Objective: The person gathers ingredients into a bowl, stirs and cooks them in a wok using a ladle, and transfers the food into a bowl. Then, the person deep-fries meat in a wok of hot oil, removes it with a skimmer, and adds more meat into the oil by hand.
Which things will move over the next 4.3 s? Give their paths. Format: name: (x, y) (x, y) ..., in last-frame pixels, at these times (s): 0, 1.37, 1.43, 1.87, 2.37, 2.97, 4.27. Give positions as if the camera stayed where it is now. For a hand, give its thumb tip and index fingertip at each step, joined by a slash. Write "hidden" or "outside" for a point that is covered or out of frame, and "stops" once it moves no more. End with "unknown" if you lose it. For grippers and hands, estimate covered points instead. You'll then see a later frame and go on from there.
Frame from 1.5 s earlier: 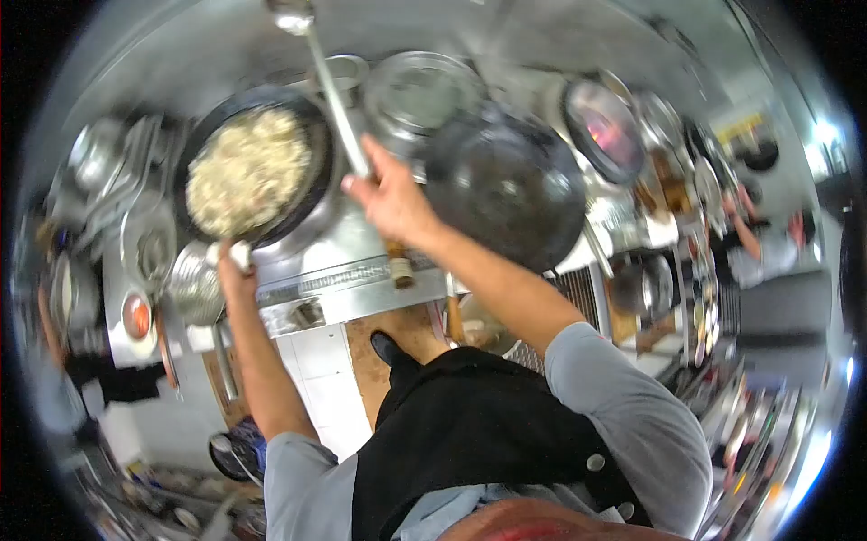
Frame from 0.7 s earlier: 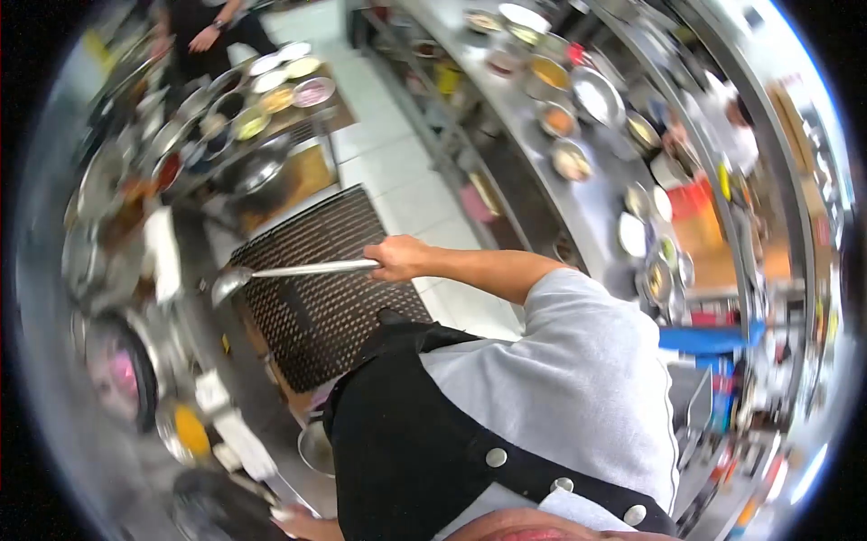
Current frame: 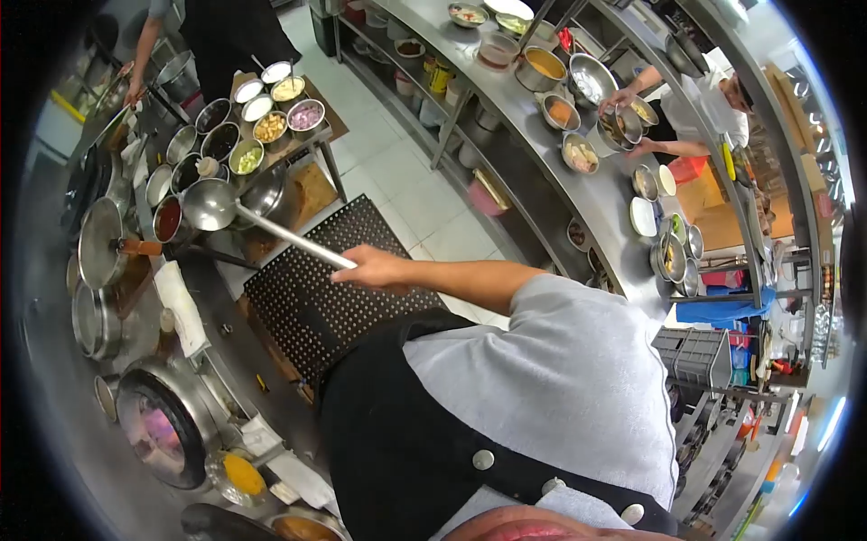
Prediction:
long steel ladle with wooden grip: (275, 230) (104, 281) (100, 303) (136, 311) (163, 307) stops
large black wok: (224, 525) (148, 438) (150, 441) (147, 442) (155, 438) (177, 405) (183, 413)
small white cloth: hidden (188, 453) (189, 452) (183, 450) (208, 437) (251, 395) (287, 277)
small steel bowl: (559, 111) (559, 111) (559, 111) (559, 111) (559, 111) (559, 111) (316, 246)
left hand: (286, 514)/(289, 514) (181, 448)/(180, 447) (179, 451)/(179, 450) (171, 449)/(175, 445) (199, 431)/(198, 433) (234, 388)/(242, 376) (298, 261)/(284, 257)
right hand: (335, 274)/(345, 276) (136, 303)/(145, 301) (129, 313)/(135, 314) (152, 309)/(134, 304) (210, 304)/(195, 292) (482, 140)/(483, 144) (322, 211)/(322, 216)

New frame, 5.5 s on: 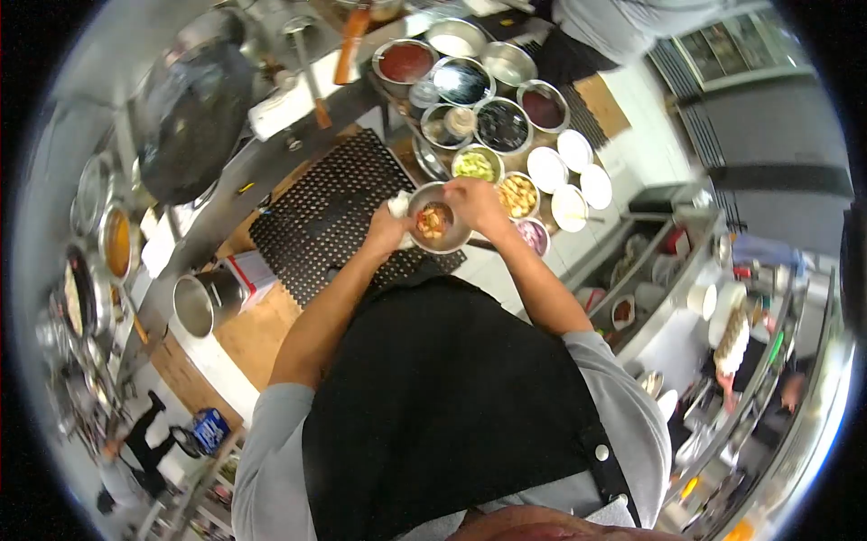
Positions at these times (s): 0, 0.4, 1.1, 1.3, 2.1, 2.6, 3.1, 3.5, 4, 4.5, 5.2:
long steel ladle with wooden grip: (308, 70) (308, 67) (184, 165) (149, 255) (126, 212) (225, 60) (220, 36) (215, 41) (235, 45) (209, 61) (209, 56)
small white cloth: (400, 211) (282, 350) (215, 362) (221, 378) (188, 351) (188, 203) (148, 141) (144, 139) (124, 87) (133, 79) (115, 192)
small steel bowl: (439, 218) (297, 321) (209, 338) (220, 353) (182, 326) (175, 168) (127, 119) (137, 103) (115, 77) (119, 76) (114, 146)
left hand: (413, 221)/(406, 205) (295, 342)/(284, 334) (217, 357)/(215, 350) (224, 374)/(220, 369) (193, 336)/(188, 329) (194, 192)/(186, 182) (149, 132)/(146, 135) (153, 129)/(147, 123) (132, 96)/(126, 89) (135, 85)/(126, 82) (134, 179)/(128, 175)
right hand: (451, 187)/(449, 182) (307, 117)/(318, 111) (209, 255)/(208, 245) (160, 306)/(159, 297) (114, 234)/(117, 246) (223, 104)/(226, 95) (212, 68)/(211, 66) (216, 74)/(211, 51) (233, 77)/(239, 59) (211, 72)/(209, 53) (209, 79)/(214, 60)

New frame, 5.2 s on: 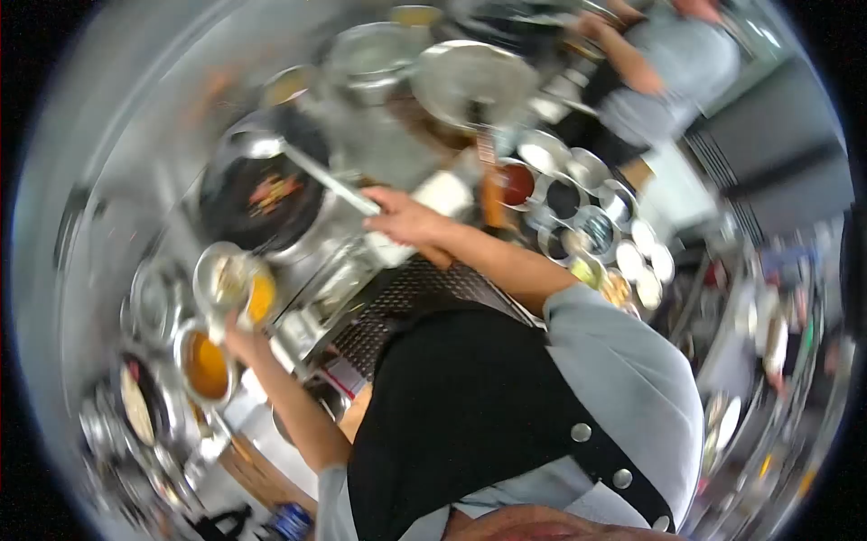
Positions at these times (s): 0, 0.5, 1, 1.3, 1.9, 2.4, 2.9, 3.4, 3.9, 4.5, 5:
long steel ladle with wooden grip: (325, 179) (654, 259) (659, 249) (622, 222) (256, 287) (303, 412) (305, 425) (252, 413) (216, 189) (338, 168) (351, 203)
small white cloth: (219, 325) (348, 331) (355, 350) (346, 374) (308, 473) (459, 513) (437, 508) (259, 464) (192, 266) (178, 171) (197, 330)
small steel bowl: (228, 281) (356, 279) (366, 305) (349, 327) (296, 443) (433, 498) (413, 493) (256, 434) (211, 227) (204, 257) (199, 285)
left hand: (244, 311)/(233, 305) (363, 311)/(358, 310) (375, 338)/(366, 334) (355, 359)/(339, 351) (311, 462)/(299, 461) (448, 503)/(446, 507) (429, 499)/(426, 504) (263, 454)/(253, 455) (207, 251)/(202, 252) (200, 188)/(189, 167) (209, 312)/(203, 317)
right hand: (372, 221)/(364, 195) (650, 296)/(653, 278) (653, 281)/(649, 275) (639, 274)/(623, 258) (316, 326)/(302, 306) (320, 417)/(312, 406) (313, 421)/(318, 418) (276, 395)/(275, 401) (267, 211)/(245, 184) (393, 198)/(369, 166) (405, 231)/(380, 205)

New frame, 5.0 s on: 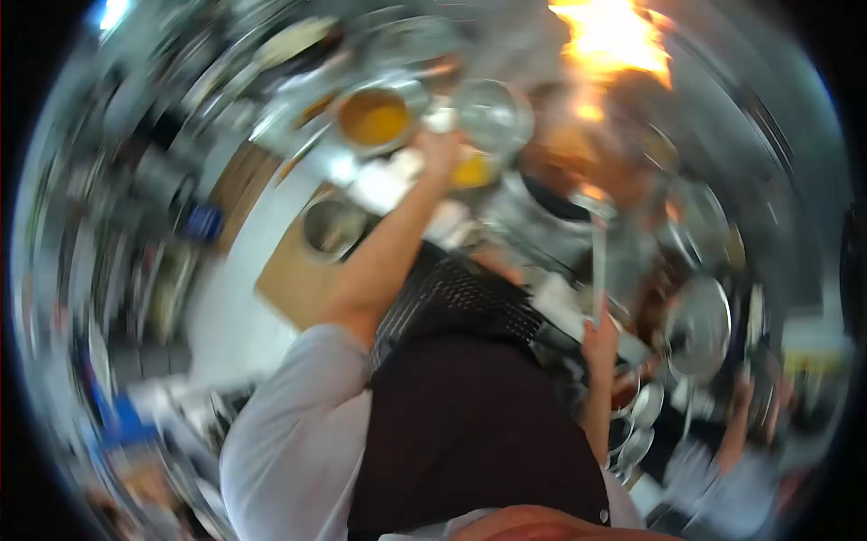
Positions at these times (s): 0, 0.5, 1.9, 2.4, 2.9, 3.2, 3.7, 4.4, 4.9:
long steel ladle with wooden grip: (599, 264) (563, 254) (588, 194) (610, 229) (601, 480) (588, 482) (600, 491) (638, 253) (595, 492)
small white cloth: (439, 119) (243, 483) (524, 179) (529, 182) (494, 351) (499, 403) (495, 388) (493, 286) (462, 315)
small steel bowl: (490, 118) (235, 458) hidden hidden hidden hidden hidden hidden hidden
left hand: (466, 133)/(454, 124) (244, 471)/(243, 470) (538, 169)/(535, 170) (536, 166)/(539, 175) (503, 359)/(506, 351) (499, 417)/(506, 400) (495, 401)/(501, 383) (489, 302)/(494, 281) (380, 330)/(376, 321)
right hand: (585, 321)/(602, 292) (540, 303)/(559, 278) (580, 232)/(590, 217) (574, 280)/(589, 273) (554, 493)/(568, 490) (554, 498)/(561, 492) (565, 504)/(569, 497) (612, 295)/(620, 281) (543, 510)/(558, 498)

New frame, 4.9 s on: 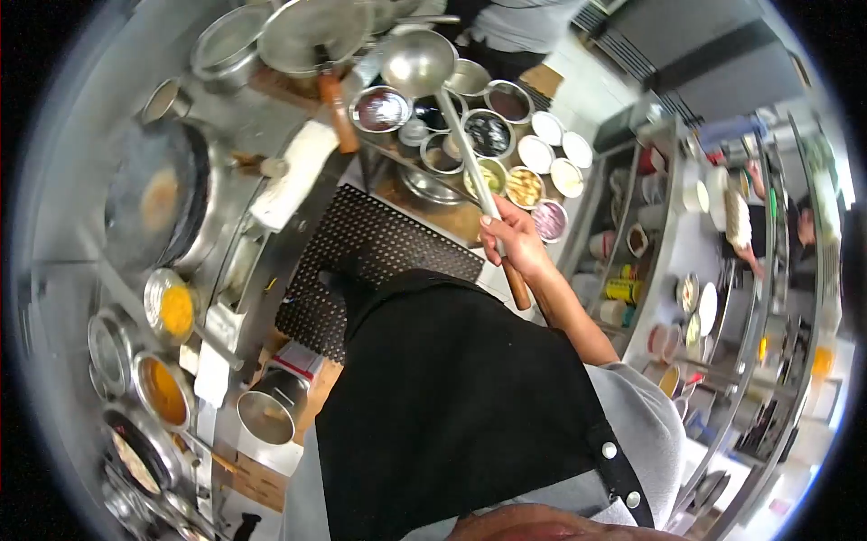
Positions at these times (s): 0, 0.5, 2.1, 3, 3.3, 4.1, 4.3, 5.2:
long steel ladle with wooden grip: (461, 142) (517, 193) (160, 209) (251, 216) (372, 200) (520, 230) stops
small white cloth: (286, 308) (321, 324) (164, 258) (239, 194) (368, 201) (515, 246) stops
left hand: (340, 371)/(333, 373) (332, 329)/(326, 323) (155, 252)/(159, 251) (247, 177)/(253, 178) (374, 204)/(381, 203) (522, 251)/(517, 244) stops
right hand: (480, 216)/(472, 191) (517, 229)/(517, 212) (181, 232)/(179, 213) (472, 206)/(458, 213) (580, 169)/(582, 169) (604, 191)/(597, 190) stops

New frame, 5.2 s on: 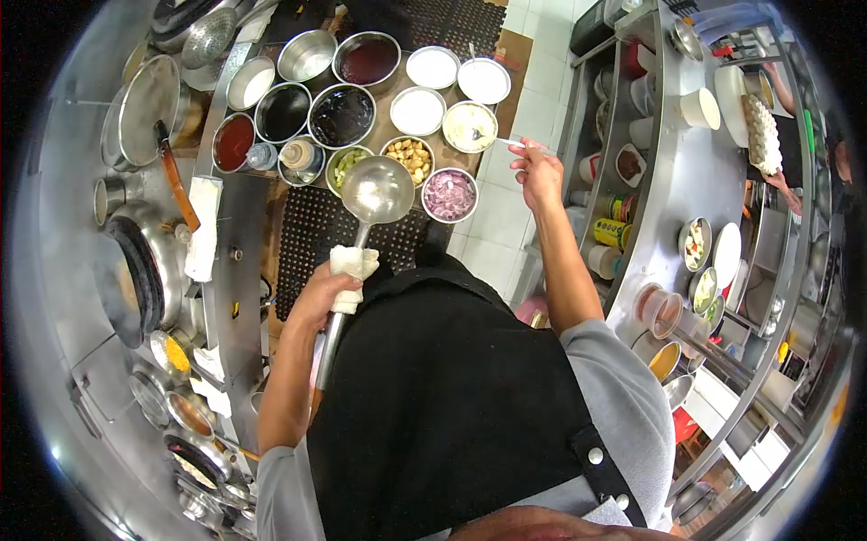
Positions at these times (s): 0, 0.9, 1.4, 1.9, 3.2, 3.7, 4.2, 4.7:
long steel ladle with wooden grip: (356, 250) (288, 207) (289, 172) (309, 180) (282, 299) (224, 298) (225, 299) (227, 304)
small white cloth: (352, 272) (284, 224) (284, 186) (298, 204) (283, 315) (221, 286) (222, 286) (228, 304)
small metal spoon: (501, 141) (429, 111) (434, 105) (497, 83) (494, 126) stops
squeeze bottle of brown sauce: (298, 157) (298, 157) (298, 157) (298, 157) (300, 156) (259, 185) (274, 202) (273, 165)
left hand: (356, 280)/(364, 262) (289, 233)/(297, 213) (287, 195)/(299, 178) (301, 215)/(312, 198) (287, 324)/(294, 306) (224, 292)/(230, 280) (223, 295)/(229, 278) (229, 310)/(238, 294)
right hand: (530, 140)/(522, 137) (445, 101)/(441, 104) (463, 101)/(457, 101) (510, 77)/(508, 80) (301, 178)/(306, 134) (255, 199)/(234, 179) (271, 224)/(248, 200) (263, 185)/(251, 158)

